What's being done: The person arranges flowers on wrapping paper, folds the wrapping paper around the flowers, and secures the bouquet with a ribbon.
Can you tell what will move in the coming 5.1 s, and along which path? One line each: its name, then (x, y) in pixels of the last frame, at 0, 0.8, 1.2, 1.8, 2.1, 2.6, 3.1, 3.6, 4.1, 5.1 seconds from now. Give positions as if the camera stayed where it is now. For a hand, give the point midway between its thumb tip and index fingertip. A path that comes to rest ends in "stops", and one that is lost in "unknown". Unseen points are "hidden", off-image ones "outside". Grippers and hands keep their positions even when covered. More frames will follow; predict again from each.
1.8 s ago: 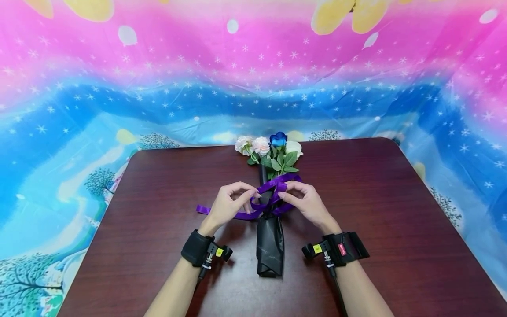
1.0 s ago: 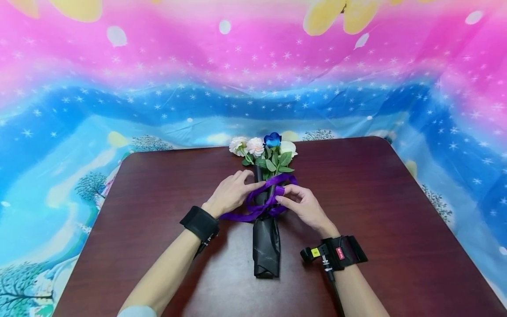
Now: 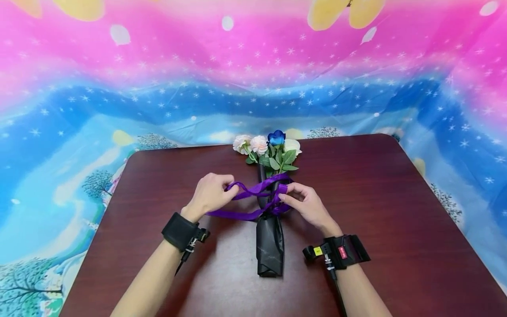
purple satin ribbon: (261, 192) (259, 208) (258, 206) (262, 207) (269, 203) (270, 199) (270, 194) (268, 197) stops
left hand: (232, 189) (229, 190) (229, 176) (261, 180) (260, 207) (264, 191) (271, 195) (267, 195) (259, 193) (257, 198)
right hand: (282, 197) (283, 195) (284, 194) (284, 193) (285, 191) (283, 190) (277, 191) (274, 189) (257, 214) (233, 234)

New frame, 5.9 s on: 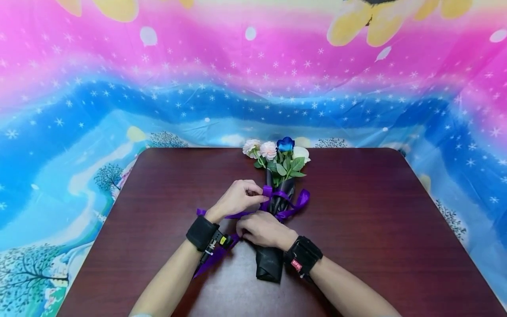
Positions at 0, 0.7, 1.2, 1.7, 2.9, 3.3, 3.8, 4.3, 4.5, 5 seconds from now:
purple satin ribbon: (275, 197) (278, 197) (278, 208) (277, 211) stops
right hand: (242, 237) (259, 230) (303, 223) (333, 226) (334, 212) (290, 213) (290, 227) (325, 250) (334, 248) (322, 223)

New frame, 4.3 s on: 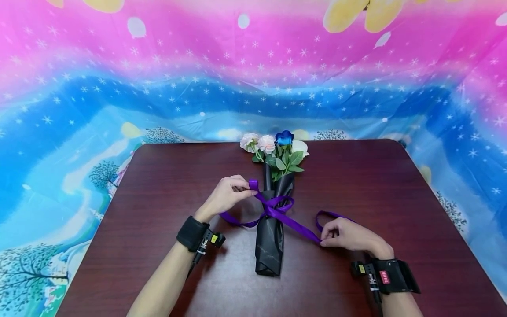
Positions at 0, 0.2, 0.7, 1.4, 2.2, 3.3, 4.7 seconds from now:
left hand: (255, 195) (255, 194) (257, 196) (261, 197) (266, 199) (265, 201) unknown
right hand: (323, 245) (332, 243) (320, 218) (285, 220) (280, 207) (286, 202) unknown

